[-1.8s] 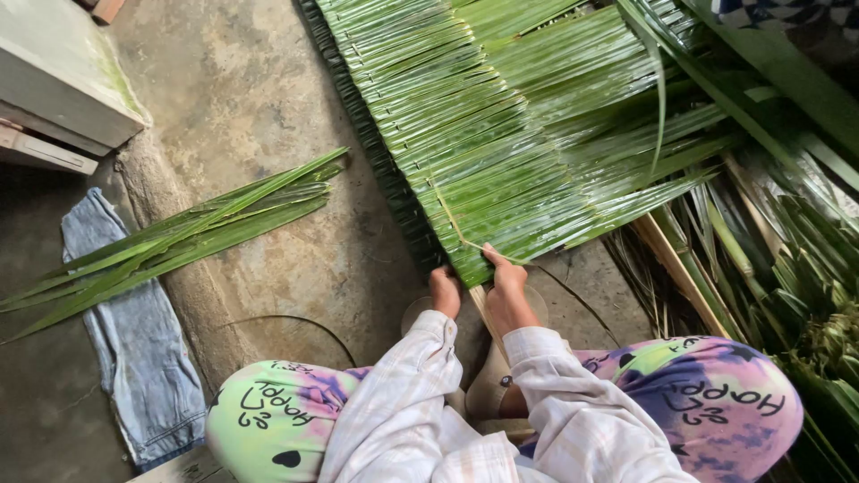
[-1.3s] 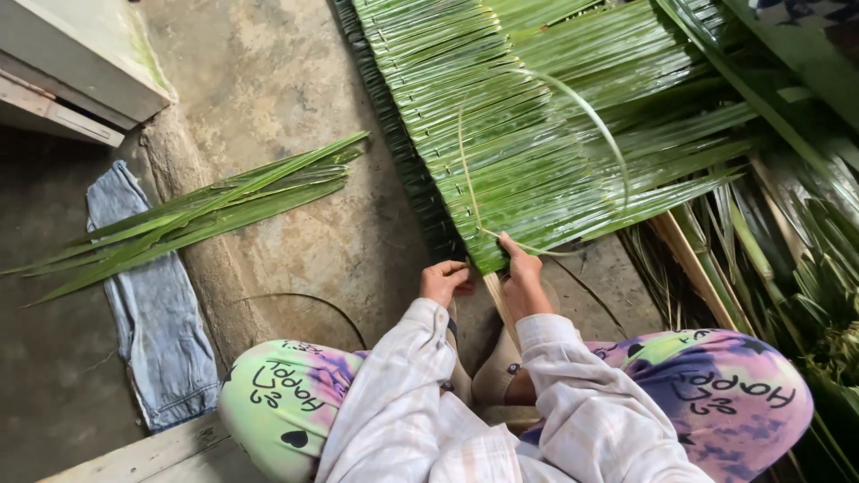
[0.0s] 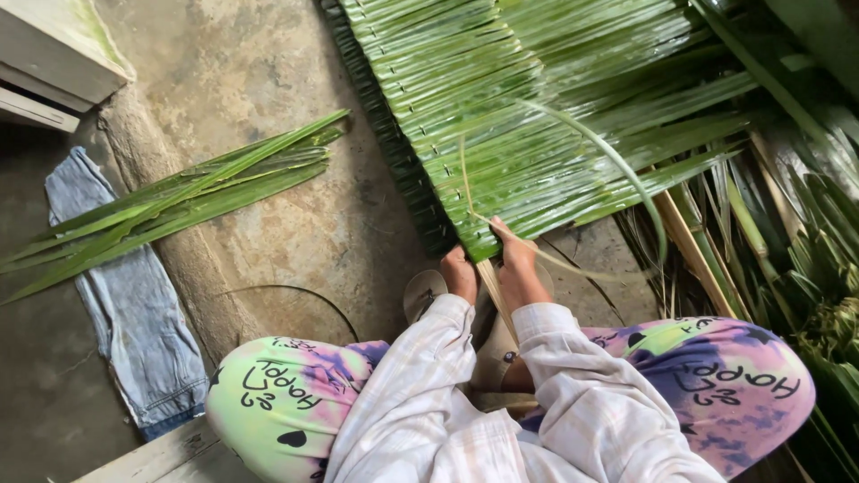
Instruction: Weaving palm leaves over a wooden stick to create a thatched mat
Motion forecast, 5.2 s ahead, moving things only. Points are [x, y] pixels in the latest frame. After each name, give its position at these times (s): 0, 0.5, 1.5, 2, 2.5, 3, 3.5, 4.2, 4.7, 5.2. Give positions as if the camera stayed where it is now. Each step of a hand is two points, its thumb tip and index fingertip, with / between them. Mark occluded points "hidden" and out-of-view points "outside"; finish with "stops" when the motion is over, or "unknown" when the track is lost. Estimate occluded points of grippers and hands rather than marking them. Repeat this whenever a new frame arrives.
thin green stitching strip: [650, 208] [631, 190] [376, 120] [465, 149] [476, 151] [507, 163] [575, 149] [758, 206] [717, 345] hidden
palm thatch mat on wooden stick: [481, 114] [489, 102] [488, 93] [493, 104] [495, 104] [477, 102] [478, 103] [485, 107] [488, 88] [459, 71]
left hand: [470, 253]/[480, 251] [486, 231]/[481, 231] outside [467, 173]/[461, 171] [479, 190]/[472, 185] [489, 241]/[490, 241] [520, 273]/[536, 252] [618, 363]/[608, 386] [596, 359]/[592, 344] [369, 333]/[359, 311]
right hand: [487, 211]/[498, 226] [485, 214]/[498, 227] [491, 221]/[503, 235] [489, 218]/[501, 234] [488, 217]/[500, 233] [485, 216]/[499, 228] [492, 219]/[501, 232] [493, 219]/[501, 225] [496, 216]/[501, 225] [491, 271]/[487, 263]

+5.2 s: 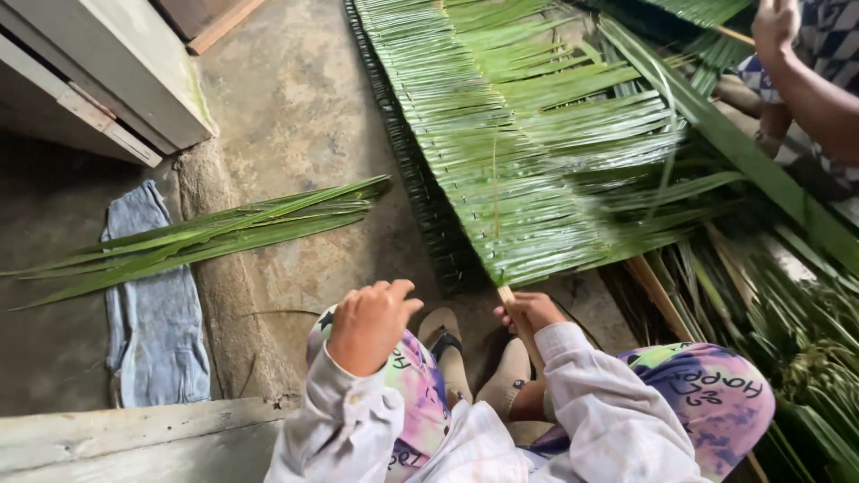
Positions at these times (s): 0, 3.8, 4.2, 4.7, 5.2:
palm thatch mat on wooden stick: [494, 141] [478, 159] stops
broad green palm leaf: hidden outside [511, 254] [539, 286] [532, 305]
narrow notched palm leaf: hidden outside [538, 270] [538, 297] [532, 313]
left hand: [420, 303]/[412, 288] [399, 285]/[390, 273] [576, 338]/[585, 292] [525, 287]/[517, 287] [524, 284]/[525, 285]
right hand: [504, 300]/[499, 297] outside [828, 281]/[826, 268] [598, 288]/[601, 285] [587, 301]/[593, 297]

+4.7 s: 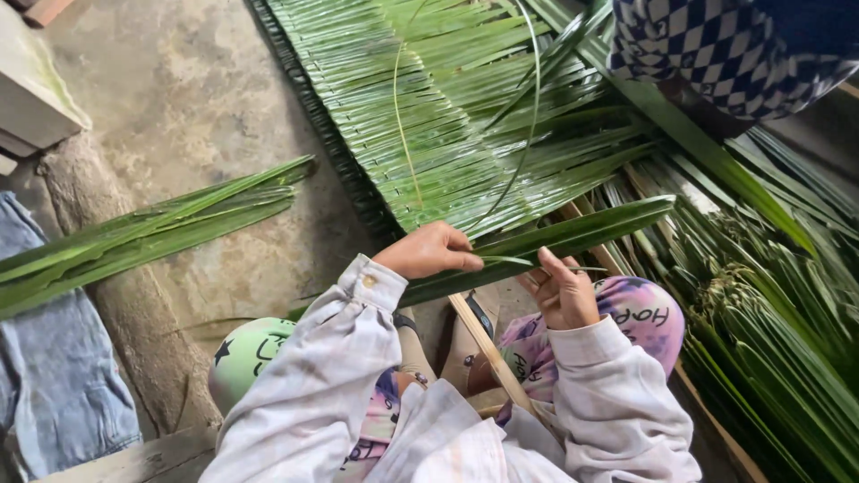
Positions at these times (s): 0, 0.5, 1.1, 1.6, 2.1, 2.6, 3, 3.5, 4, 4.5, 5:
broad green palm leaf: [490, 258] [485, 277] [492, 272] [497, 267] [494, 268] [488, 234] [497, 243] [500, 244] [525, 230] [523, 140] [160, 144]
narrow notched palm leaf: [490, 268] [485, 284] [493, 278] [497, 271] [495, 273] [469, 264] [474, 277] [473, 288] [437, 278] [451, 294] [451, 289]
left hand: [477, 262]/[468, 262] [474, 258]/[475, 258] [487, 290]/[481, 259] [484, 285]/[484, 265] [485, 289]/[482, 263] [456, 243]/[466, 243] [468, 251]/[474, 249] [462, 266]/[462, 259] [476, 247]/[481, 243] [450, 208]/[444, 201] [190, 176]/[181, 179]
right hand: [545, 251]/[547, 248] [535, 265]/[540, 260] [540, 253]/[545, 259] [530, 267]/[526, 242] [534, 266]/[527, 241] [541, 268]/[536, 245] [533, 262]/[533, 263] [543, 263]/[540, 259] [517, 271]/[524, 262] [505, 273]/[508, 268] [535, 265]/[537, 269]

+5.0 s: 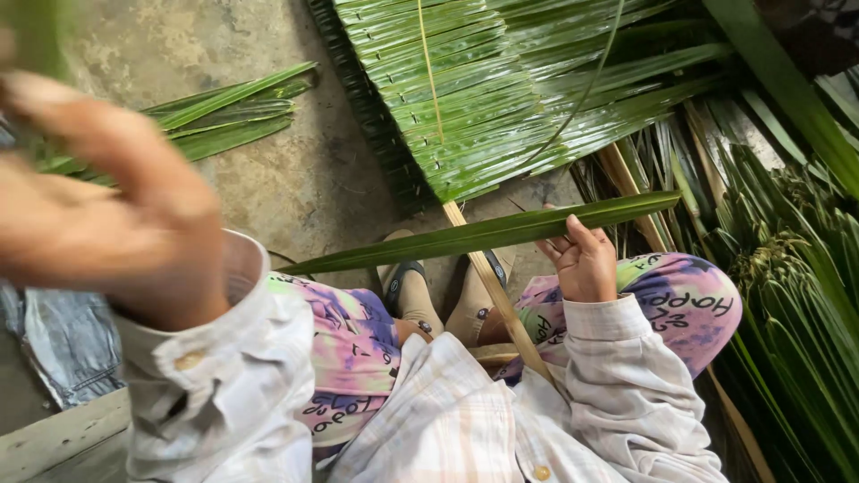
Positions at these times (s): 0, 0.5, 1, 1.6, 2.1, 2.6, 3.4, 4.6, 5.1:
broad green palm leaf: [34, 47] [444, 228] [507, 241] [501, 234] [454, 226] [439, 223] [444, 216] [449, 217] [440, 220]
narrow notched palm leaf: [470, 237] [480, 244] [502, 251] [496, 246] [460, 233] [456, 216] [462, 211] [464, 213] [456, 215]
pair of palm leaves with pale tips: hidden hidden hidden hidden hidden [822, 433] [799, 436] [819, 415] outside
left hand: [102, 106]/[88, 112] [471, 222]/[501, 206] [481, 259]/[477, 224] [470, 237]/[464, 231] [418, 234]/[414, 231] [408, 233]/[402, 236] [411, 232]/[403, 236] stops
right hand: [570, 219]/[571, 224] [584, 219]/[574, 209] [598, 220]/[583, 200] [629, 214]/[577, 191] [664, 285]/[625, 255] [740, 372]/[754, 365] [713, 364]/[728, 358] [752, 359]/[776, 354] outside

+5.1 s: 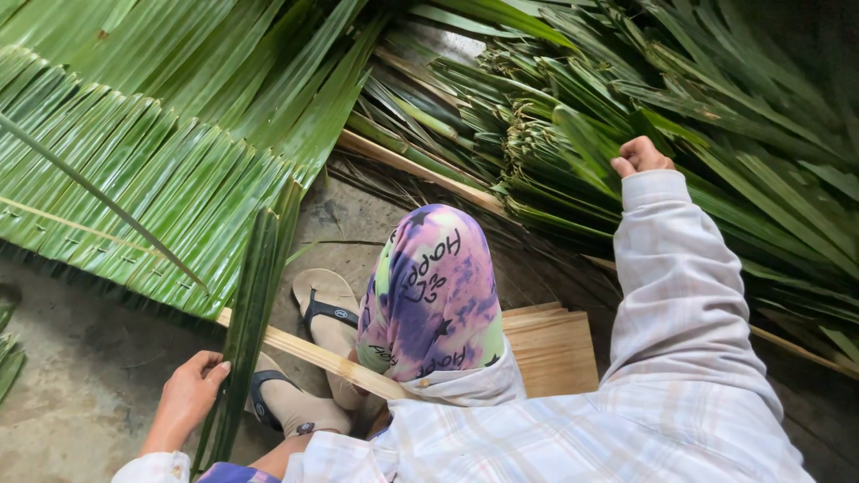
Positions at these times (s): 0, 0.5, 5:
broad green palm leaf: [246, 329] [250, 327] [242, 349]
narrow notched palm leaf: [258, 311] [260, 311] outside
pair of palm leaves with pale tips: [611, 158] [595, 186] [484, 34]
right hand: [615, 163]/[624, 158] [590, 185]/[595, 173] [502, 66]/[529, 66]

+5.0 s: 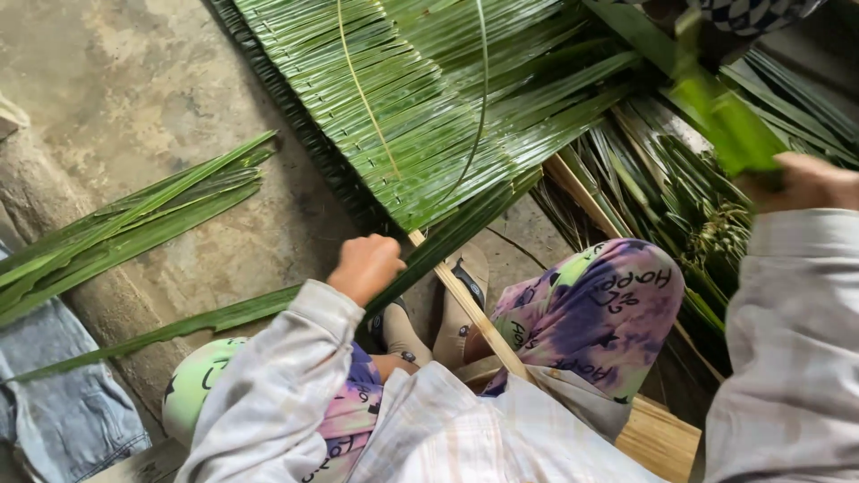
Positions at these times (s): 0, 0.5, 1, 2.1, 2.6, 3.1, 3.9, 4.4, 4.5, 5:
broad green palm leaf: [409, 268] [457, 224] [349, 299] [507, 239] [448, 209] [422, 225] [266, 246] [293, 271] [315, 286] [297, 289]
pair of palm leaves with pale tips: [738, 134] hidden hidden [558, 251] [529, 252] [520, 254] [506, 273] [510, 263] [509, 266] [494, 249]
left hand: [404, 267]/[387, 262] [444, 252]/[419, 226] [406, 326]/[421, 321] [481, 256]/[495, 228] [443, 203]/[440, 196] [447, 196]/[447, 195] [304, 194]/[294, 203] [319, 250]/[328, 245] [339, 265]/[350, 256] [441, 267]/[444, 251]

